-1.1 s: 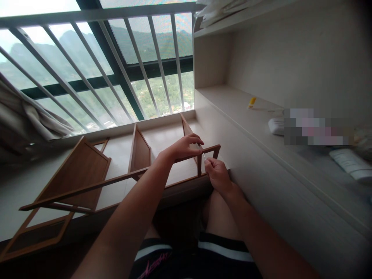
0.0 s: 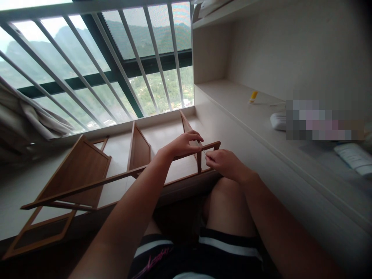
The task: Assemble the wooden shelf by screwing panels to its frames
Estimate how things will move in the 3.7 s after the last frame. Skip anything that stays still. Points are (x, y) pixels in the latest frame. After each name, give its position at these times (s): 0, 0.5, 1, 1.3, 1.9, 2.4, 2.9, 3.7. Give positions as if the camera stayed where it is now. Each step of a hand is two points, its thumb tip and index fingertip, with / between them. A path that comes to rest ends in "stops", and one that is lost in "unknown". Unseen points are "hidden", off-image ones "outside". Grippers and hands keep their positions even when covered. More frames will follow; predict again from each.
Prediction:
small metal hex key: (206, 155) (205, 154) (206, 155) (206, 154) (206, 153) (206, 155) (205, 154) (199, 160)
right hand: (207, 160)/(212, 165) (206, 157)/(213, 166) (208, 155)/(211, 170) (209, 155)/(211, 169) (209, 155)/(211, 169) (208, 156)/(211, 168) (207, 154)/(208, 168) (208, 163)/(203, 173)

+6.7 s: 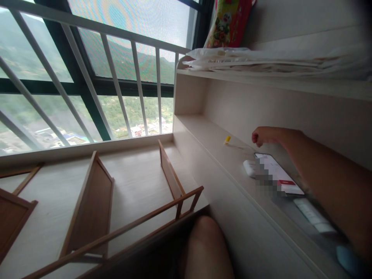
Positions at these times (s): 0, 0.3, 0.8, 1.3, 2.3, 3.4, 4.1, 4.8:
small metal screw: hidden hidden hidden hidden hidden (183, 222) (182, 228) (182, 233)
right hand: (259, 146)/(254, 144) (263, 141)/(261, 139) (247, 248)/(232, 245) (186, 234)/(180, 214) (186, 227)/(187, 218) (185, 223)/(182, 222) (183, 226)/(186, 227) (184, 234)/(186, 231)

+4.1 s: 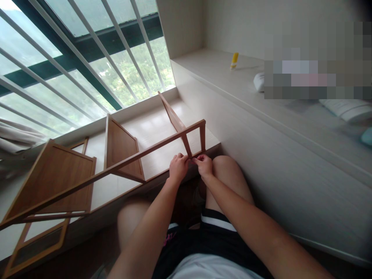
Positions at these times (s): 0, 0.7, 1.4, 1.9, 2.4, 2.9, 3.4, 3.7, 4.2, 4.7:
right hand: (193, 158)/(197, 159) (194, 162)/(197, 160) (195, 161)/(197, 161) (196, 160)/(198, 160) (195, 158)/(196, 163) (195, 159)/(193, 164) (195, 160)/(196, 162) (197, 158)/(195, 163) (198, 158)/(193, 166) (189, 175)/(188, 171)

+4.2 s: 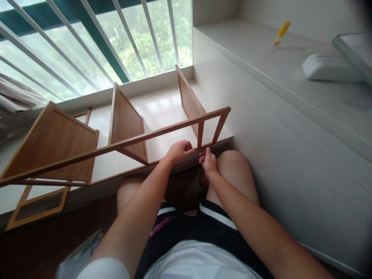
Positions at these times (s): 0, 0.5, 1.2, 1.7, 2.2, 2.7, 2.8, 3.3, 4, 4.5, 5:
wooden shelf frame with three panels: (128, 135) (130, 135) (131, 134) (131, 136) (124, 138) (117, 133) (116, 132) (108, 118) (94, 88) (96, 83) (101, 86)
left hand: (193, 150)/(191, 151) (192, 151)/(190, 151) (193, 153)/(189, 151) (191, 154)/(189, 152) (190, 160)/(187, 158) (190, 163)/(186, 161) (190, 162)/(186, 160) (185, 149)/(181, 147) (169, 111)/(164, 107) (157, 92)/(152, 92) (149, 94)/(149, 91)
right hand: (208, 149)/(200, 156) (194, 164)/(193, 160) (198, 167)/(196, 165) (209, 160)/(206, 154) (216, 149)/(218, 142) (215, 135)/(215, 139) (215, 132)/(215, 136) (215, 93)/(221, 108) (203, 36)/(205, 60) (202, 29)/(208, 50) (202, 43)/(212, 60)

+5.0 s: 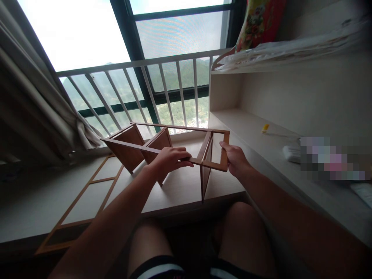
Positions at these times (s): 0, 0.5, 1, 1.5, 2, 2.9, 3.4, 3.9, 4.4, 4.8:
wooden shelf frame with three panels: (159, 149) (157, 151) (155, 157) (155, 157) (153, 157) stops
small metal screw: (202, 162) (202, 162) (202, 162) (202, 162) (202, 162) (197, 170) (198, 168) (197, 168) (200, 168) (196, 167)
left hand: (193, 166)/(190, 161) (184, 173)/(186, 162) (190, 246)/(192, 249) (185, 233)/(186, 238) (195, 179)/(193, 173) (193, 173)/(199, 169) (194, 173)/(197, 171) stops
right hand: (219, 142)/(225, 149) (222, 150)/(226, 160) unknown

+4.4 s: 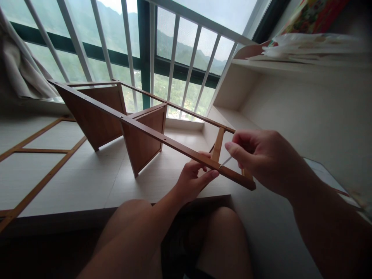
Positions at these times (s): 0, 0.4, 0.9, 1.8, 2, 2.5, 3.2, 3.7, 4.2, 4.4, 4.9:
right hand: (226, 146)/(235, 158) (240, 153)/(233, 152) (242, 158)/(233, 160) (225, 149)/(236, 162) (229, 153)/(230, 156) (233, 162)/(227, 166) (227, 146)/(236, 159) (232, 159)/(227, 165) (223, 152)/(232, 164) (221, 145)/(235, 164) (230, 159)/(225, 162)

